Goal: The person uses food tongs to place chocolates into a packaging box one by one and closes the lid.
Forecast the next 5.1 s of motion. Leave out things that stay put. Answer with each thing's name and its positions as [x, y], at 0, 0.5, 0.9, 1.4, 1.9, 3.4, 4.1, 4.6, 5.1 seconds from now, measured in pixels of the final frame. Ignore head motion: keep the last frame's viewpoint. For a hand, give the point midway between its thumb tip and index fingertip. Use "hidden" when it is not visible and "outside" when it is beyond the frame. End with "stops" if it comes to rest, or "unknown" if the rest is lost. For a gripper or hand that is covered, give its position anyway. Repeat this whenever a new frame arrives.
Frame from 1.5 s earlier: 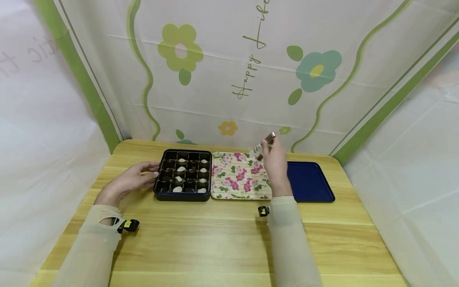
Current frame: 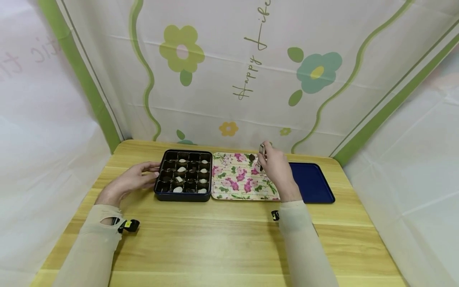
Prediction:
metal food tongs: [260, 154] [266, 155] [268, 154] [258, 154] [214, 147] [186, 148] [258, 144] [268, 146] [258, 147]
round dark chocolate: [261, 166] [256, 169] [255, 168] [249, 166] [205, 160] hidden hidden hidden hidden
ridged dark chocolate: [252, 158] [252, 158] [252, 158] [252, 158] [252, 158] [252, 158] [252, 158] [251, 156] [242, 156]
right hand: [260, 151] [268, 147] [271, 146] [258, 146] [214, 141] [184, 144] [259, 137] [274, 136] [263, 140]

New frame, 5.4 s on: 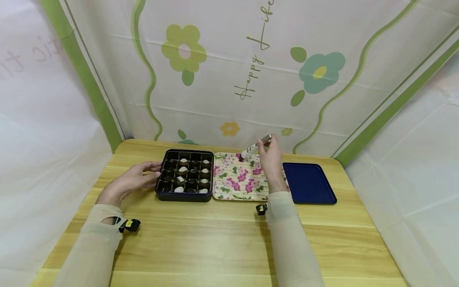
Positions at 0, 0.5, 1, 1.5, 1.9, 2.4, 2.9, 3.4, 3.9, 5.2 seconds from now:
metal food tongs: [256, 147] [244, 149] [237, 147] [208, 139] [179, 140] [178, 142] [193, 139] [232, 144] [248, 175] [259, 181]
ridged dark chocolate: [241, 158] [234, 161] [230, 160] [204, 152] hidden hidden hidden hidden hidden hidden
right hand: [260, 140] [245, 142] [237, 140] [207, 131] [178, 131] [175, 131] [192, 134] [231, 145] [237, 176] unknown

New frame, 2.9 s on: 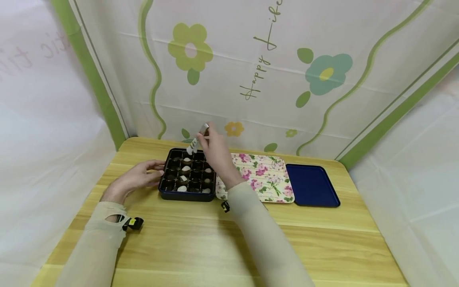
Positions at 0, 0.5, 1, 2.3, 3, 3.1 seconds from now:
metal food tongs: [198, 139] [237, 144] [252, 175] [262, 182] stops
dark blue square box lid: [313, 185] [313, 185] [313, 185] hidden [295, 148] [283, 147]
right hand: [197, 134] [235, 145] [241, 177] unknown

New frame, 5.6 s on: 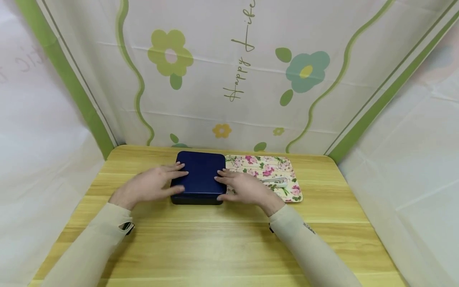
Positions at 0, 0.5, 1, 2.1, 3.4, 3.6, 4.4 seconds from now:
left hand: [183, 182] [182, 189] [180, 188] [178, 191] [174, 174] stops
right hand: [216, 188] [215, 190] [214, 188] [214, 188] [222, 171] stops

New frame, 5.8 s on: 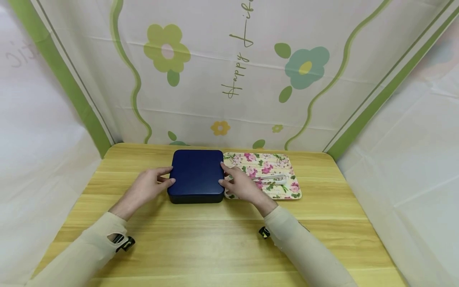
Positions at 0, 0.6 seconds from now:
left hand: [172, 175] [178, 166]
right hand: [219, 173] [215, 163]

